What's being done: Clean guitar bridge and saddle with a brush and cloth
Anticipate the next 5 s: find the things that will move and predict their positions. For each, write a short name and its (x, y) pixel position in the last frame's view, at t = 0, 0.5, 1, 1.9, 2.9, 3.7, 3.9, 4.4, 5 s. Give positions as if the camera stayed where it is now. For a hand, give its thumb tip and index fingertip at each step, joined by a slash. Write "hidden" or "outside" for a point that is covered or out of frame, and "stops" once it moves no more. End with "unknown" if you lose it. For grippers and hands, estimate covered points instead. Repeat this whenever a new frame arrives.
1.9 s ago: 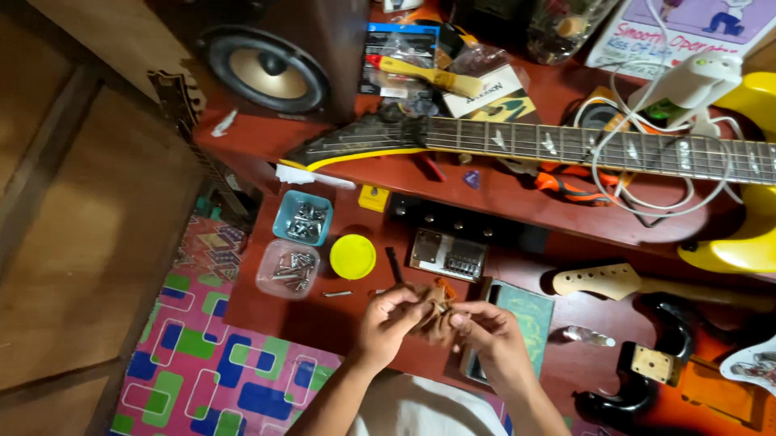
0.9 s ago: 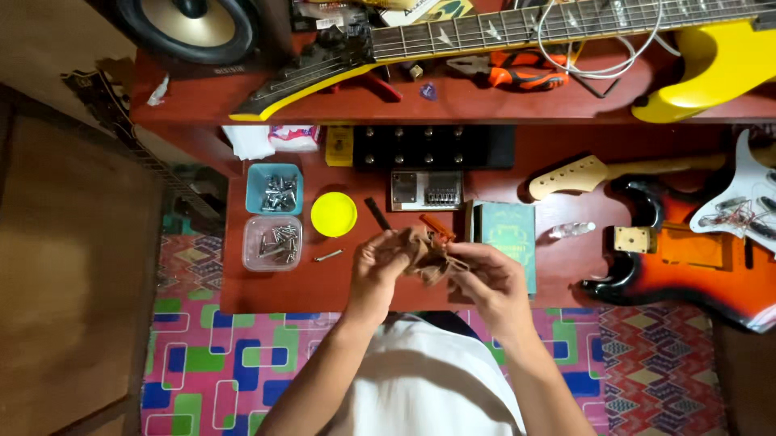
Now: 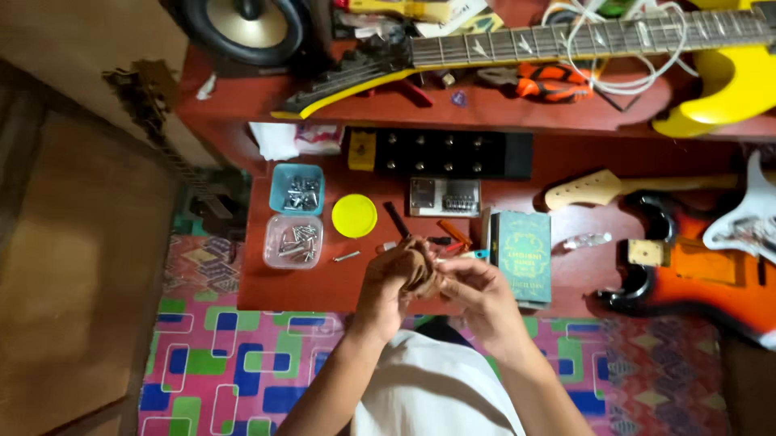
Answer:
brown cloth: (417, 269) (425, 263) (447, 272) (482, 252) (456, 269) (468, 270) (462, 259) (462, 276) (446, 282)
long silver screw: hidden hidden hidden hidden (460, 265) (459, 264) (449, 264) (425, 264) (401, 264)
left hand: (419, 255)/(424, 245) (427, 251)/(430, 246) (440, 248)/(442, 245) (486, 246)/(476, 226) (463, 263)/(460, 261) (482, 269)/(469, 265) (476, 253)/(467, 250) (451, 270)/(454, 274) (386, 252)/(405, 247)
right hand: (437, 284)/(441, 266) (428, 281)/(441, 262) (461, 285)/(461, 267) (503, 247)/(497, 257) (477, 274)/(465, 285) (467, 294)/(478, 286) (478, 283)/(480, 266) (490, 268)/(478, 261) (475, 270)/(468, 277)

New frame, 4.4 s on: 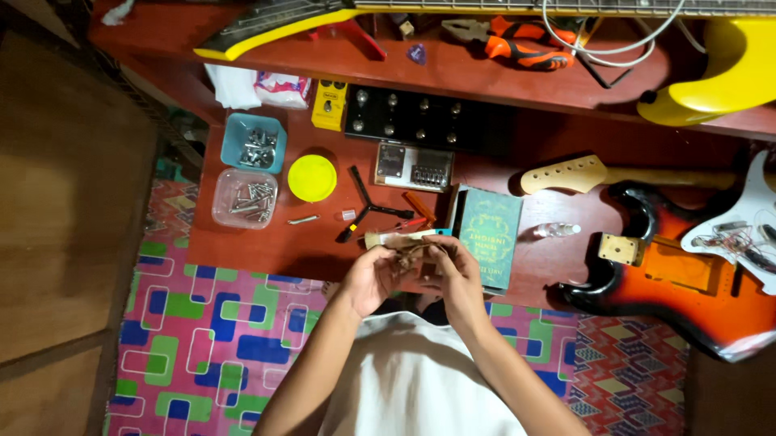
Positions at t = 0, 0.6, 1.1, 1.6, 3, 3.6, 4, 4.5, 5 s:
brown cloth: (412, 254) (396, 259) (391, 249) (379, 203) (376, 197) stops
small white brush with blue tip: (406, 237) (406, 237) (406, 237) (406, 237) (356, 255) (434, 267) (488, 261) (501, 262) (490, 239)
long silver screw: (376, 237) (356, 234) hidden hidden (315, 224) stops
long silver screw: hidden hidden hidden hidden (312, 235) (384, 239) (432, 241) (454, 237) (451, 243)
left hand: (396, 248)/(398, 251) (334, 221)/(358, 217) (312, 237)/(313, 211) (300, 234)/(309, 216) (324, 246)/(326, 226) (411, 266)/(422, 243) (436, 246)/(431, 233) (458, 256)/(445, 249) (452, 253)/(448, 231)
right hand: (433, 250)/(422, 242) (419, 251)/(410, 257) (375, 248)/(370, 240) (359, 208)/(365, 177) (385, 282)/(363, 260) (475, 297)/(452, 252) (526, 292)/(511, 248) (539, 284)/(520, 248) (528, 261)/(511, 225)

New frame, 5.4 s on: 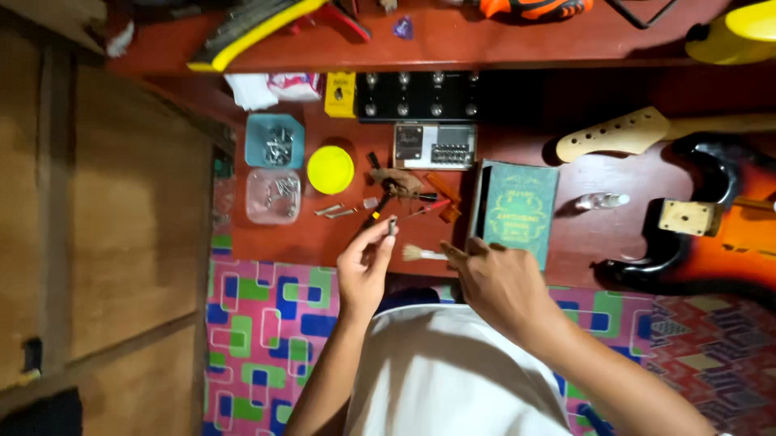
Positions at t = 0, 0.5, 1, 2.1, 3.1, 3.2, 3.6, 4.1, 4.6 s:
brown cloth: (396, 180) (396, 180) (396, 180) (396, 180) (396, 180) (396, 180) (413, 197) (462, 213) (517, 248)
small white brush with blue tip: (436, 256) (454, 219) stops
small clear spray bottle: (601, 201) (601, 201) (599, 209) (503, 247) (592, 197) stops
long silver screw: (393, 226) (421, 208) (491, 206) (472, 229) (359, 226) (359, 223) (363, 215) (433, 224) (492, 249)
left hand: (394, 238)/(392, 221) (424, 221)/(420, 193) (501, 228)/(485, 186) (488, 250)/(469, 213) (371, 233)/(355, 225) (372, 232)/(355, 221) (378, 227)/(361, 215) (424, 238)/(428, 225) (485, 268)/(481, 251)
right hand: (465, 262)/(446, 259) (543, 217)/(587, 190) (602, 206)/(639, 173) (506, 265)/(496, 227) (423, 200)/(419, 174) (386, 194)/(397, 168) (430, 182)/(416, 185) (438, 231)/(454, 212) (515, 253)/(501, 239)

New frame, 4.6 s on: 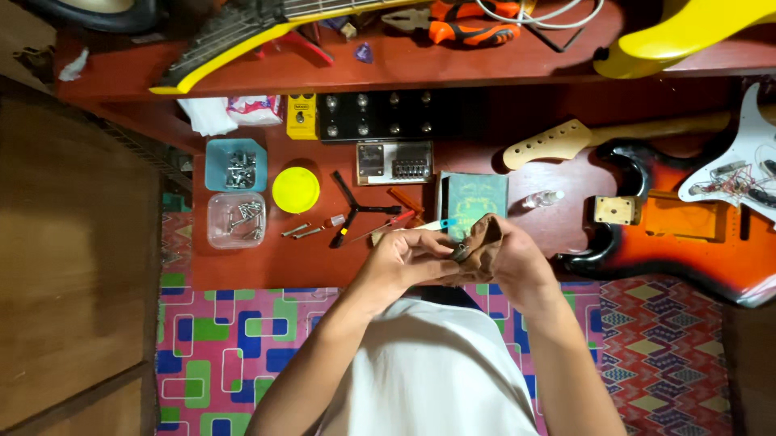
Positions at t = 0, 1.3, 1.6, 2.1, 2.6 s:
brown cloth: (480, 248) (432, 253) (424, 259) (426, 256) (420, 251)
long silver screw: (460, 249) (407, 249) (402, 248) hidden hidden
left hand: (455, 267)/(450, 252) (400, 267)/(396, 239) (392, 258)/(384, 247) (385, 237)/(388, 240) (381, 243)/(378, 232)
right hand: (480, 252)/(466, 240) (440, 237)/(450, 213) (432, 241)/(429, 232) (440, 235)/(441, 217) (434, 218)/(426, 209)

